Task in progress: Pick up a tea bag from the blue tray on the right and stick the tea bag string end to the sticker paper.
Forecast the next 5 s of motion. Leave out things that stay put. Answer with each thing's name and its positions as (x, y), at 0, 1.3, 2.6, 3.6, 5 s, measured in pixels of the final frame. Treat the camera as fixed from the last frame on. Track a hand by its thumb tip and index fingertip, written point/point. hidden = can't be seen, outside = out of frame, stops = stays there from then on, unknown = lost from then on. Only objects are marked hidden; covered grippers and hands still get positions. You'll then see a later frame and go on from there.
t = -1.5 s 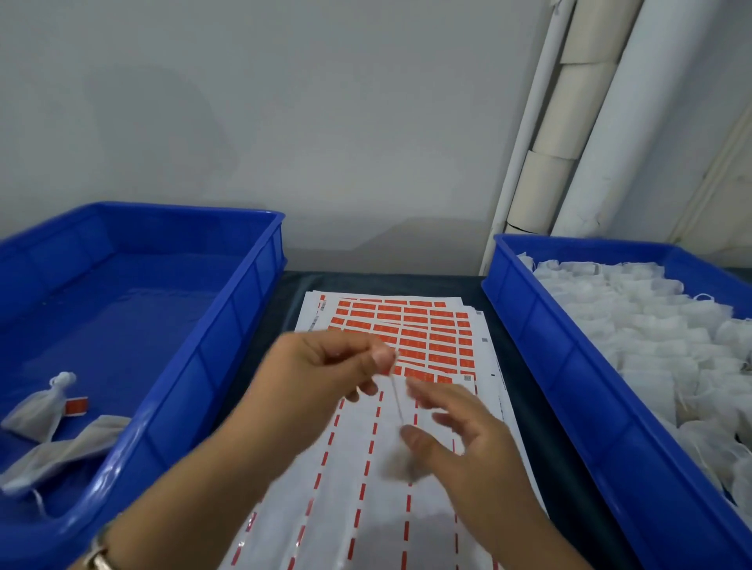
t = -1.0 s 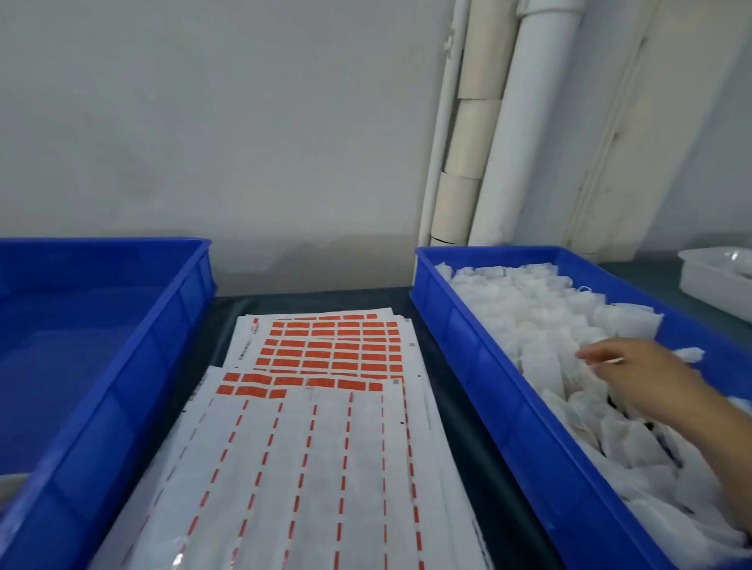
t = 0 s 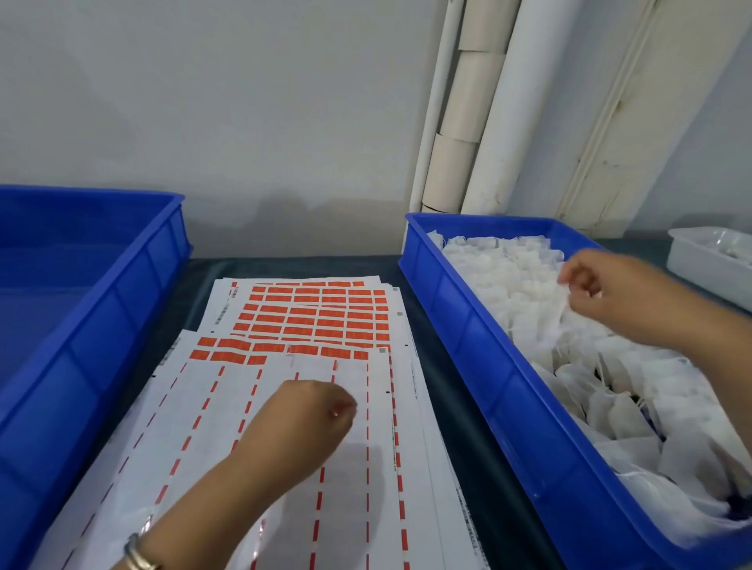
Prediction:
white tea bag with string: (543, 338) (271, 434) (310, 386) (299, 386) (324, 405)
left hand: (359, 403)/(364, 395) (301, 377)/(298, 386) (301, 390)/(303, 387) (290, 346)/(297, 353) (302, 380)/(301, 386)
right hand: (566, 296)/(553, 290) (331, 313)/(330, 301) (288, 378)/(275, 376) (290, 375)/(296, 356) (304, 383)/(293, 387)

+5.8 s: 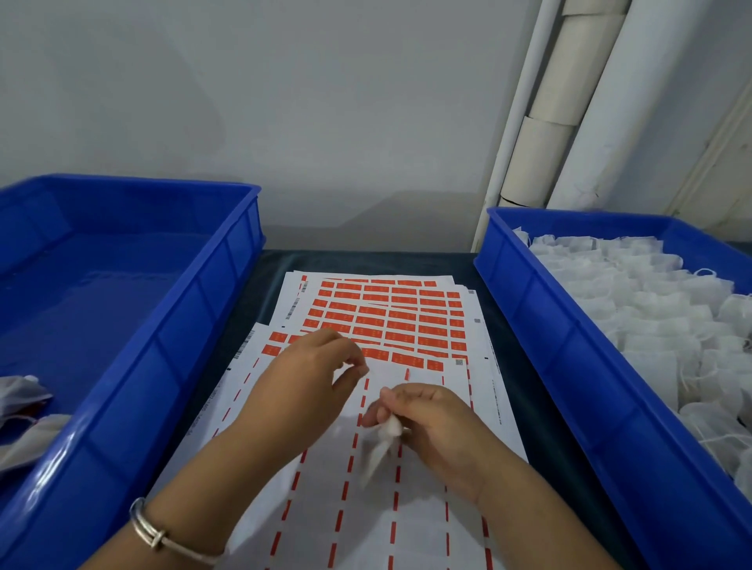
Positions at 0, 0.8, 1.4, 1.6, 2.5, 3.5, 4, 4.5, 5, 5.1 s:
white tea bag with string: (381, 447) (394, 401) (392, 360) (393, 358) (385, 364) (387, 372) stops
left hand: (368, 362)/(372, 350) (360, 376)/(327, 341) (337, 365)/(329, 343) (341, 361)/(330, 341) (343, 354)/(333, 342) (342, 357)/(331, 347) (336, 354)/(330, 350) (344, 358)/(332, 345) (343, 355)/(325, 353) (341, 356)/(325, 352)
right hand: (378, 389)/(363, 423) (360, 339)/(361, 341) (338, 358)/(344, 346) (336, 353)/(340, 340) (327, 346)/(332, 329) (327, 349)/(334, 324) (324, 350)/(329, 319) (327, 345)/(332, 313) (328, 344)/(333, 319) (327, 345)/(333, 319)

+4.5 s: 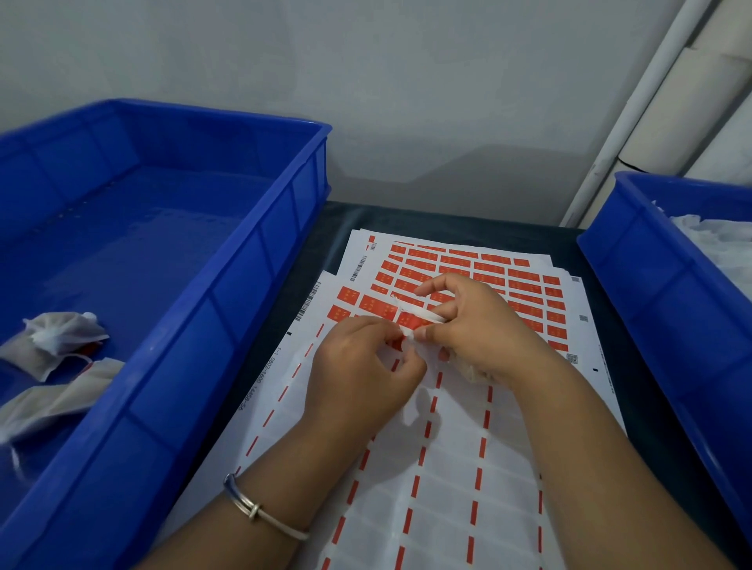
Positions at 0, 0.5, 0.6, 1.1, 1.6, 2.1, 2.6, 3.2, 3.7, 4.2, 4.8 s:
left hand: (420, 344)/(406, 326) (419, 340)/(396, 332) (417, 340)/(395, 331) (413, 340)/(400, 338) (414, 349)/(404, 349) (409, 335)/(398, 330) (413, 342)/(394, 331) (401, 334)/(391, 325) (410, 339)/(394, 326) (404, 338)/(396, 322) (398, 329)/(385, 310)
right hand: (401, 326)/(412, 288) (402, 324)/(413, 295) (401, 325)/(413, 296) (410, 313)/(418, 289) (423, 309)/(429, 287) (399, 340)/(409, 329) (404, 330)/(414, 307) (398, 328)/(411, 301) (404, 313)/(405, 322) stops

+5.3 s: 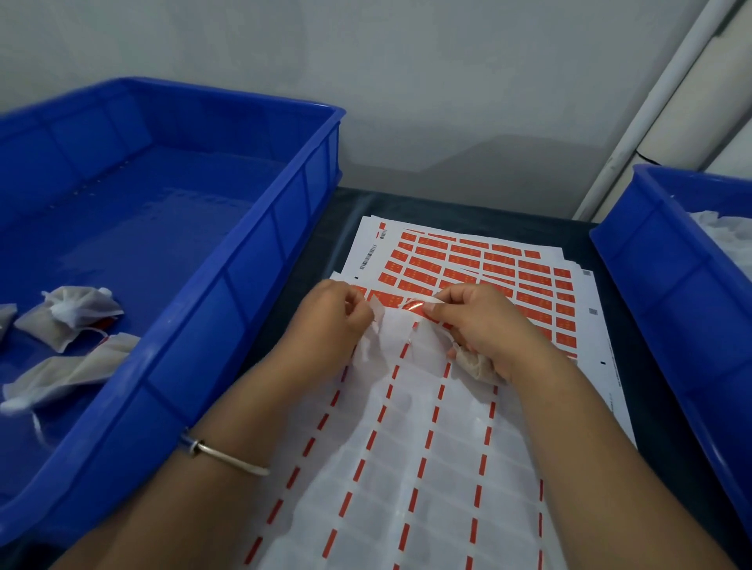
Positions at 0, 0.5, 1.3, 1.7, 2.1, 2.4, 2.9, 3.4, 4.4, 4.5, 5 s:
white tea bag with string: (476, 365) (507, 377) (607, 447) (630, 474) (640, 513) (595, 520) outside outside (509, 476) (509, 473) (503, 486)
small red sticker label: (374, 313) (352, 302) (432, 389) (472, 557) (433, 495) (411, 368) (430, 396) (436, 395) (443, 402) (443, 399) (447, 391)
mostly used sheet of red stickers: (410, 400) (414, 410) (426, 459) stops
left hand: (371, 300)/(373, 311) (347, 286)/(357, 295) (433, 391)/(447, 386) (461, 512)/(539, 512) (419, 473)/(489, 452) (394, 365)/(412, 361) (401, 386)/(440, 372) (409, 393)/(442, 379) (425, 400)/(447, 383) (417, 398)/(447, 387) (438, 384)/(462, 394)
right hand: (417, 298)/(423, 303) (461, 302)/(462, 311) (498, 340)/(487, 327) (501, 356)/(487, 349) (466, 417)/(473, 438) (512, 361)/(513, 358) (485, 411)/(497, 390) (494, 409)/(503, 368) (437, 408)/(450, 436) (433, 409)/(447, 433) (437, 432)/(433, 410)

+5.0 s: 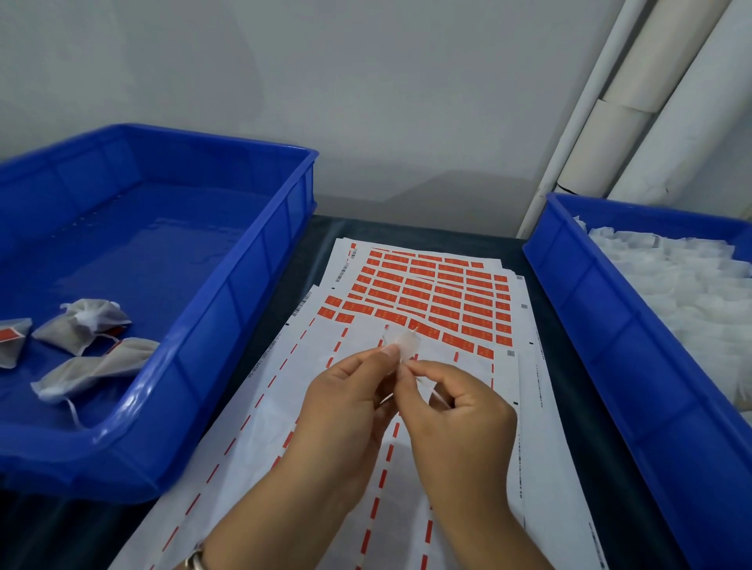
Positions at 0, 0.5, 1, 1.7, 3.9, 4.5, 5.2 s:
white tea bag with string: (439, 402) (430, 465) (438, 485) (447, 510) hidden hidden hidden
white tea bag with string: hidden hidden hidden hidden hidden (726, 420) (732, 310)
small red sticker label: (402, 347) (400, 349) (404, 377) (409, 385) hidden hidden hidden
mostly used sheet of red stickers: (392, 414) (392, 414) (392, 414) (392, 414) (392, 414) (389, 405) (397, 394)
left hand: (396, 344)/(413, 350) (399, 351)/(391, 349) (384, 391)/(424, 385) (412, 398)/(430, 386) (298, 265)/(312, 258) (501, 492)/(480, 404) (528, 384)/(516, 335)
right hand: (395, 369)/(393, 360) (401, 356)/(409, 353) (416, 373)/(415, 403) (411, 395)/(413, 411) outside (700, 412)/(690, 406) outside

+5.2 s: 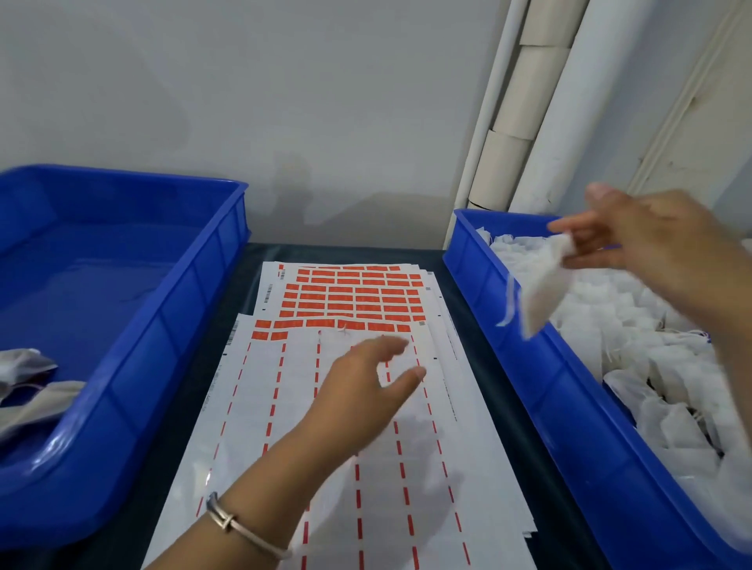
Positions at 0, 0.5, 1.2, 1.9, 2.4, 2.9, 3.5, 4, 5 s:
white tea bag with string: (544, 290) (347, 377) (377, 381) (354, 401) (370, 390) (360, 398) (349, 399) (347, 388) (356, 400)
left hand: (431, 368)/(420, 330) (342, 345)/(345, 344) (371, 360)/(370, 328) (343, 361)/(353, 357) (304, 344)/(307, 341) (349, 444)/(354, 433) (340, 361)/(346, 370) (333, 351)/(340, 356) (333, 363)/(326, 357)
right hand: (568, 190)/(551, 225) (353, 346)/(359, 348) (378, 361)/(378, 351) (344, 372)/(347, 375) (346, 406)/(357, 410) (341, 388)/(327, 384) (321, 387)/(321, 396) (329, 374)/(342, 371) (336, 380)/(324, 383)

